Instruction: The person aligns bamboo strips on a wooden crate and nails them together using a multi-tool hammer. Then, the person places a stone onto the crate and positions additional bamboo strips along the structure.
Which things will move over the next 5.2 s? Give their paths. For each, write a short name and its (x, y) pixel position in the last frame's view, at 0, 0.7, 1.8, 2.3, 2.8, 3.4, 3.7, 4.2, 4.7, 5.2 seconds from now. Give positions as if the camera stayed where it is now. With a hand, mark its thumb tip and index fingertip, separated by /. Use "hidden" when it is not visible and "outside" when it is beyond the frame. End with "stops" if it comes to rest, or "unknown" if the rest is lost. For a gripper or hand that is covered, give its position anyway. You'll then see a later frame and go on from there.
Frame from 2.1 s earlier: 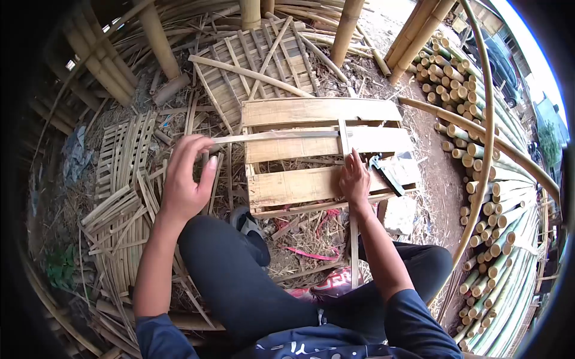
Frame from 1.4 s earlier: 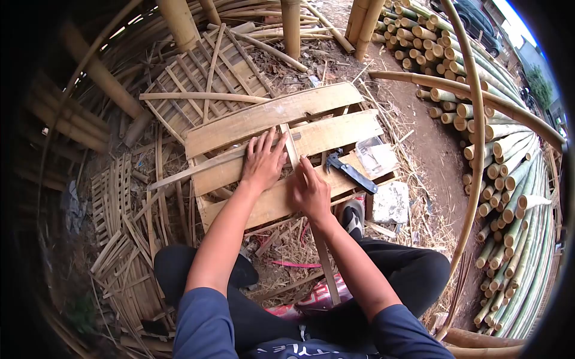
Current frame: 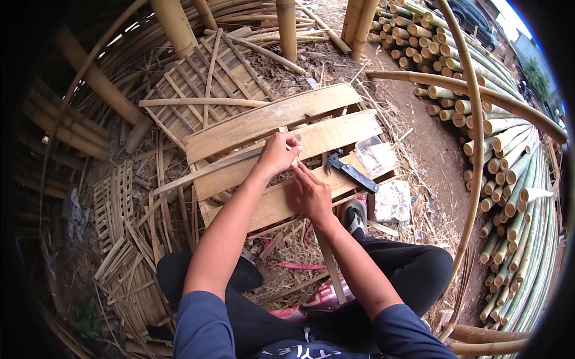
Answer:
left hand: (298, 147)/(296, 147) (262, 123)/(256, 126) (270, 125)/(271, 123) (277, 128)/(275, 125) (283, 131)/(289, 125) (289, 135)/(285, 133) (288, 135)/(283, 132) (286, 134)/(282, 132) (287, 136)/(282, 136) (282, 135)/(279, 135)

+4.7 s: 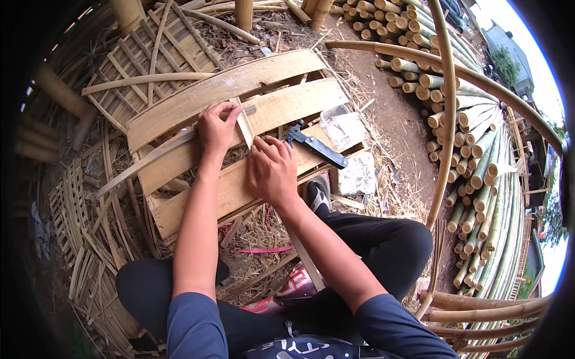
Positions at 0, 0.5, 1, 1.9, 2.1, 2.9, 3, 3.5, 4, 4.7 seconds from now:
black multi-tool hammer: (316, 146) (316, 146) (316, 146) (316, 146) (316, 146) (313, 143) (314, 143) (314, 142) (313, 155) (332, 121)
right hand: (254, 161)/(254, 149) (254, 162)/(256, 148) (254, 160)/(253, 147) (253, 160)/(252, 148) (253, 160)/(253, 148) (316, 150)/(325, 141) (319, 159)/(329, 150) (326, 155)/(327, 146) (317, 154)/(315, 161) (330, 129)/(323, 132)

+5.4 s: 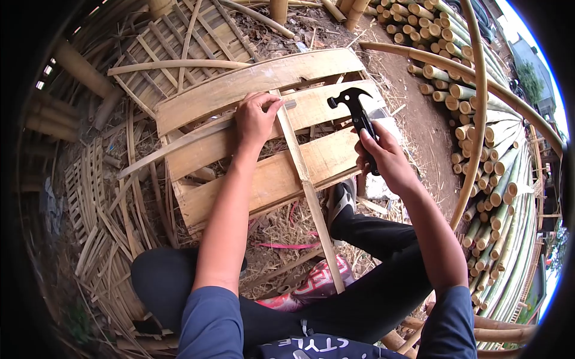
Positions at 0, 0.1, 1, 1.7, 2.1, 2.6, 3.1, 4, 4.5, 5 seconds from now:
black multi-tool hammer: (360, 120) (354, 116) (301, 107) (298, 110) (305, 104) (315, 133) (313, 141) stops
left hand: (283, 101)/(275, 101) (283, 101)/(276, 100) (281, 102)/(275, 100) (281, 104)/(276, 102) (281, 103)/(275, 103) (282, 102)/(276, 103) (282, 103)/(275, 103) (285, 110)/(276, 95) (290, 120)/(273, 93) (297, 125)/(274, 88)
right hand: (360, 131)/(356, 134) (352, 127)/(353, 132) (306, 123)/(316, 116) (305, 123)/(315, 118) (305, 122)/(316, 119) (291, 169)/(322, 144) (296, 174)/(322, 145) stops

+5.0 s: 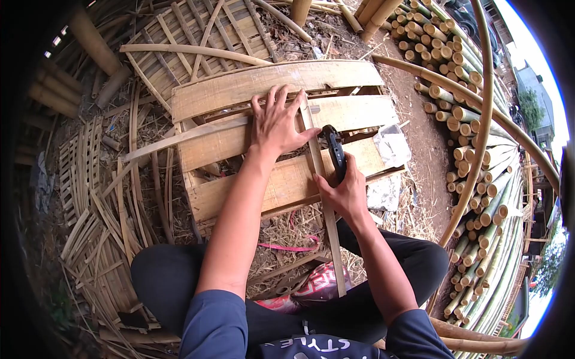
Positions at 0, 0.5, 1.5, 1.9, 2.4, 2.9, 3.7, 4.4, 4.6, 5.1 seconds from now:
black multi-tool hammer: (336, 152) (341, 119) (343, 108) (331, 114) (327, 120) (327, 122) (329, 117) (325, 121) (336, 116) (325, 124)
right hand: (319, 177)/(341, 156) (341, 136)/(349, 126) (334, 129)/(341, 121) (336, 127)/(343, 121) (332, 134)/(342, 120) (331, 137)/(340, 126) (333, 133)/(343, 120) (333, 134)/(342, 126) stops

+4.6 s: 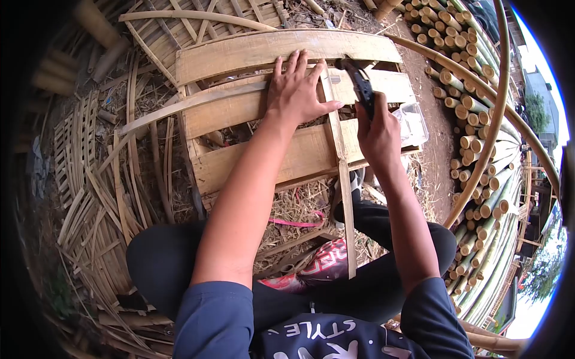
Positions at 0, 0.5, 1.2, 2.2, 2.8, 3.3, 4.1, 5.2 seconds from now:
black multi-tool hammer: (362, 85) (349, 93) (361, 86) (357, 90) (356, 93) (390, 93) (378, 88) (367, 92)

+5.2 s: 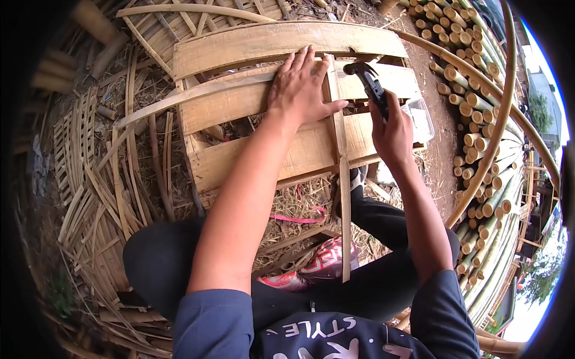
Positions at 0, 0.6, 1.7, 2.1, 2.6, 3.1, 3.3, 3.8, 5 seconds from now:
black multi-tool hammer: (373, 87) (397, 81) (364, 87) (374, 81) (375, 77) (367, 81) (361, 85) (362, 90) (428, 149)
left hand: (345, 100)/(323, 51) (345, 102)/(323, 55) (346, 103)/(325, 55) (346, 104)/(324, 56) (346, 103)/(323, 55) (345, 104)/(323, 56) (346, 103)/(325, 57) (342, 105)/(324, 59) (358, 146)/(325, 108)
right hand: (372, 102)/(381, 91) (381, 100)/(393, 87) (369, 102)/(377, 89) (370, 99)/(380, 86) (373, 95)/(382, 85) (369, 96)/(379, 94) (371, 98)/(378, 94) (373, 102)/(384, 100) (425, 165)/(433, 153)

